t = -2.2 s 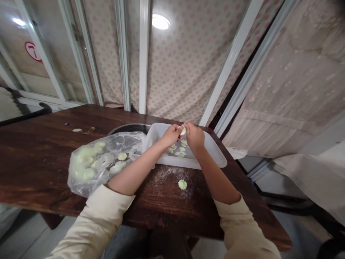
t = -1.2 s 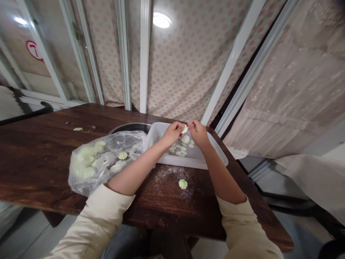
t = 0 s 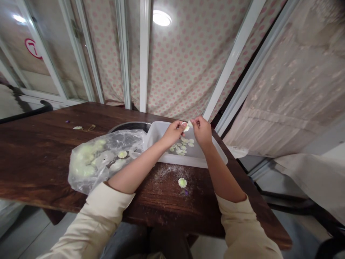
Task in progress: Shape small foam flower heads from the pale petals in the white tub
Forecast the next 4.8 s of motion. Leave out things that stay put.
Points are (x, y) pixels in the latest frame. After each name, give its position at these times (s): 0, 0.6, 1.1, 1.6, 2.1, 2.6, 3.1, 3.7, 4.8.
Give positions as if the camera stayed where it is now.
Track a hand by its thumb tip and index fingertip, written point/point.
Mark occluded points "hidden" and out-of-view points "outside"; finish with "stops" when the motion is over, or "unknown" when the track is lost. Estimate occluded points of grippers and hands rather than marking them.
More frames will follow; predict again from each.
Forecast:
right hand: (190, 121)/(193, 125) (188, 120)/(188, 125) (188, 120)/(187, 126) (187, 122)/(189, 127) (187, 121)/(189, 127) (185, 124)/(187, 129) stops

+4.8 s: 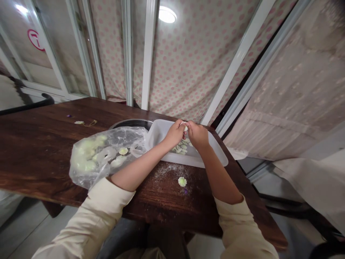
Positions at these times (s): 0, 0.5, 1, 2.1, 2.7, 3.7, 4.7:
right hand: (186, 124)/(187, 128) (189, 122)/(188, 128) (195, 126)/(197, 130) (185, 124)/(185, 129) (184, 127)/(185, 133) (182, 130)/(181, 134) (182, 130)/(181, 134)

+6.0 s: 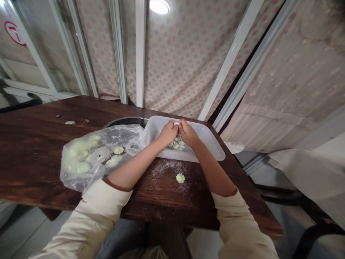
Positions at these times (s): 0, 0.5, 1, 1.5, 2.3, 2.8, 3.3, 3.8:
right hand: (179, 125)/(177, 127) (179, 126)/(177, 127) (178, 126)/(177, 129) (181, 125)/(180, 125) (185, 124)/(185, 126) (181, 122)/(179, 126) stops

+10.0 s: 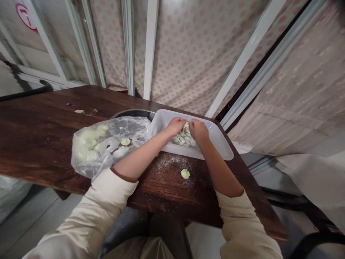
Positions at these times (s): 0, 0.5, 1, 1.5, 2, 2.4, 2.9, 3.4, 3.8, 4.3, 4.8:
left hand: (187, 120)/(186, 124) (187, 120)/(186, 124) (186, 120)/(185, 124) (186, 121)/(185, 124) (186, 120)/(185, 123) (184, 120)/(183, 123) (186, 120)/(184, 124) (186, 118)/(184, 126) (185, 116)/(181, 124) (180, 119)/(181, 120) (189, 128)/(182, 121)

